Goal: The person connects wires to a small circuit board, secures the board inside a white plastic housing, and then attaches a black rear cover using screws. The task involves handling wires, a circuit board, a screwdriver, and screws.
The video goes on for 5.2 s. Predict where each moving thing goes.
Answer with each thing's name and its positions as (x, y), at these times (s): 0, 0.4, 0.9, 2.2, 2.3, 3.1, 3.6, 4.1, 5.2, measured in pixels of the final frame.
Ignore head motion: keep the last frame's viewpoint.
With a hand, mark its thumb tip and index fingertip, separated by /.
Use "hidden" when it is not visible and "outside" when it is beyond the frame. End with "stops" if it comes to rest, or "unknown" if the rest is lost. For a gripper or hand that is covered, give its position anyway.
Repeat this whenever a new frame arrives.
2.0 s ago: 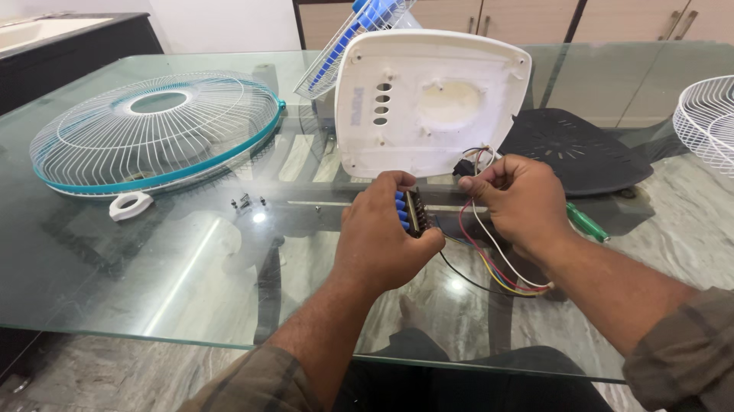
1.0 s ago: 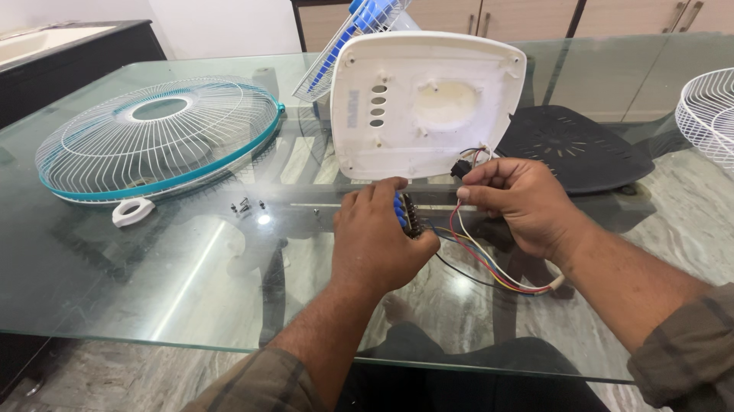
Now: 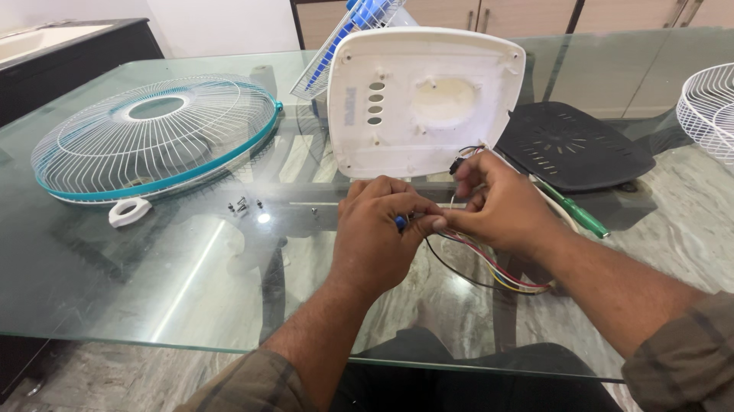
switch circuit board with blue buttons: (404, 221) (403, 221) (404, 217) (403, 211) (406, 210) (411, 199) (406, 209) (397, 191) (398, 188)
left hand: (442, 225)/(435, 217) (437, 221)/(430, 219) (441, 225)/(431, 213) (428, 238)/(386, 188) (428, 231)/(391, 184) (435, 222)/(399, 164) (426, 217)/(410, 173) (425, 206)/(419, 210) (424, 205)/(416, 213)
right hand: (442, 219)/(465, 186) (483, 191)/(500, 169) (449, 201)/(456, 186) (461, 182)/(456, 176) (459, 181)/(454, 180) (444, 212)/(435, 208) (443, 211)/(437, 212) (440, 217)/(438, 218) (438, 220)/(435, 217)

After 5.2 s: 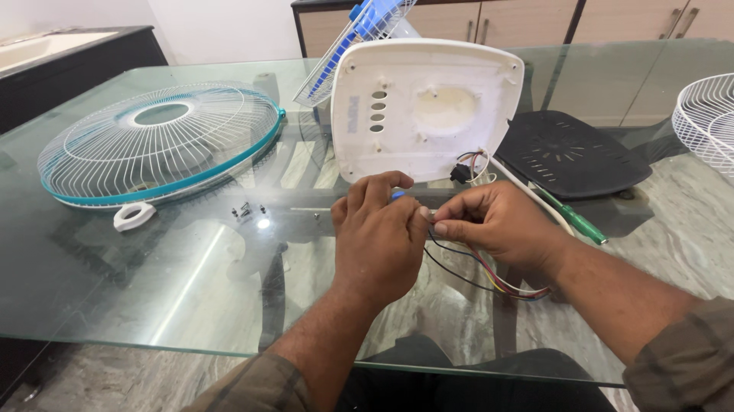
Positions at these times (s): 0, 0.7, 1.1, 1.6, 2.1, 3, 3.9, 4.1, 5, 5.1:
switch circuit board with blue buttons: (399, 197) (398, 213) (396, 197) (412, 221) (408, 212) (412, 203) stops
left hand: (425, 214)/(417, 222) (422, 207)/(406, 201) (424, 215)/(418, 216) (409, 192)/(399, 225) (398, 206)/(386, 217) (404, 197)/(389, 198) (399, 198)/(399, 209) (399, 199)/(398, 207) (400, 199)/(397, 206) (401, 197)/(395, 200)

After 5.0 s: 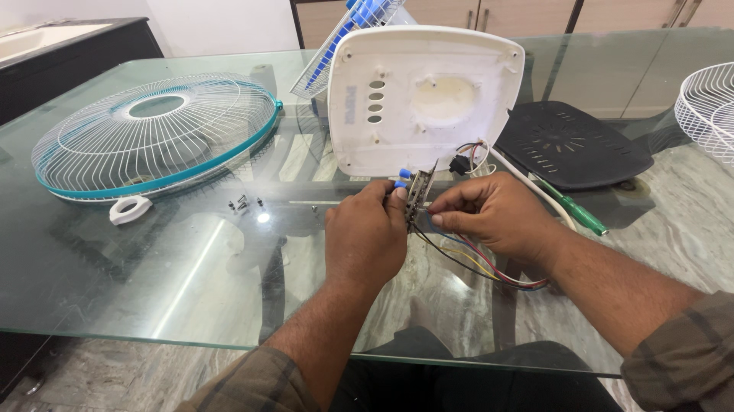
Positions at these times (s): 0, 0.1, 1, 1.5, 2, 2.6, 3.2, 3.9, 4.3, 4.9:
switch circuit board with blue buttons: (414, 197) (414, 196) (418, 197) (418, 200) (421, 211) (415, 218) stops
left hand: (399, 190)/(397, 198) (401, 189)/(395, 192) (409, 190)/(394, 193) (409, 193)/(399, 197) (413, 202)/(402, 204) (431, 220)/(419, 214) (431, 220)/(420, 208) (435, 223)/(424, 192) (434, 224)/(421, 213) (433, 222)/(425, 212)
right hand: (438, 219)/(431, 215) (439, 220)/(432, 215) (438, 221)/(434, 219) (440, 219)/(436, 216) (437, 220)/(432, 219) (437, 219)/(439, 222) (437, 220)/(440, 223) (438, 218)/(440, 222) (440, 217)/(433, 192) (438, 213)/(435, 211)

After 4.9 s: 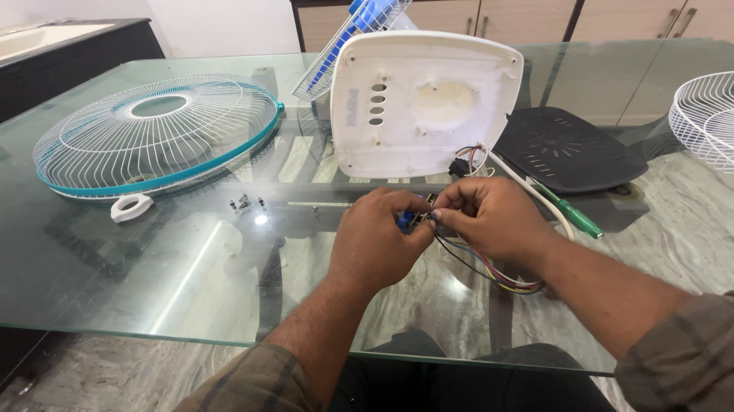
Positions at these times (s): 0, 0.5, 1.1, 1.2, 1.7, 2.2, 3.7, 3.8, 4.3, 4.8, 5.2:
left hand: (433, 225)/(424, 214) (436, 233)/(430, 214) (432, 234)/(423, 198) (430, 237)/(420, 201) (430, 237)/(420, 205) (434, 245)/(415, 209) (412, 232)/(401, 203) (412, 230)/(402, 203) (416, 221)/(390, 178) (406, 210)/(387, 208) (406, 216)/(388, 209)
right hand: (437, 215)/(434, 213) (446, 218)/(445, 215) (445, 220)/(448, 209) (441, 218)/(445, 210) (440, 217)/(443, 215) (443, 217)/(449, 217) (457, 211)/(462, 192) (457, 212)/(458, 194) (444, 220)/(441, 206) (436, 220)/(433, 215) (437, 220)/(437, 218)

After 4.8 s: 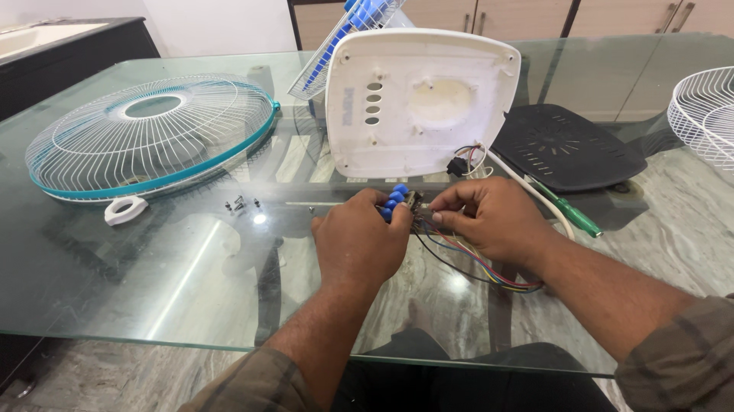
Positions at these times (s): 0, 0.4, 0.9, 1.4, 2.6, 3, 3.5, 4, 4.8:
left hand: (405, 209)/(386, 208) (405, 216)/(387, 209) (432, 218)/(423, 211) (413, 208)/(409, 217) (420, 212)/(417, 203) (422, 213)/(415, 206) (424, 217)/(419, 208) (419, 214)/(413, 207) (406, 205)/(394, 208)

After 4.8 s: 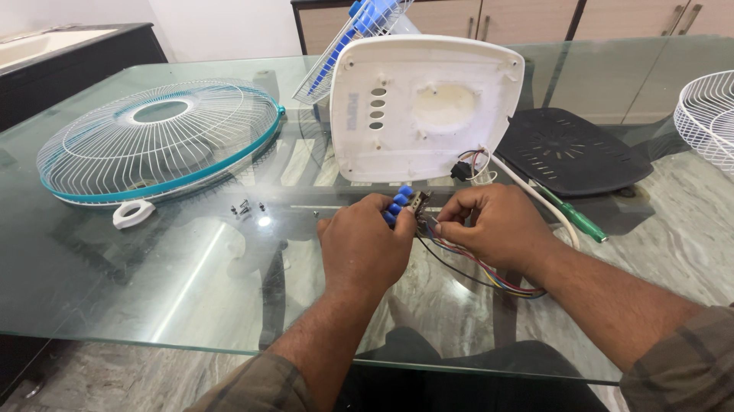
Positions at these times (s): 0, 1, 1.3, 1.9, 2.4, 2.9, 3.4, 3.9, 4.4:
left hand: (408, 210)/(396, 212) (409, 210)/(393, 209) (408, 211)/(395, 214) (412, 210)/(397, 209) (415, 213)/(401, 211) (417, 212)/(397, 200) (424, 221)/(417, 213) (427, 224)/(426, 211) (426, 228)/(422, 212)
right hand: (440, 230)/(444, 228) (439, 230)/(443, 223) (438, 228)/(443, 223) (439, 229)/(443, 221) (440, 227)/(440, 219) (438, 224)/(436, 217) (438, 225)/(438, 222) (436, 225)/(439, 225) (441, 227)/(439, 207)

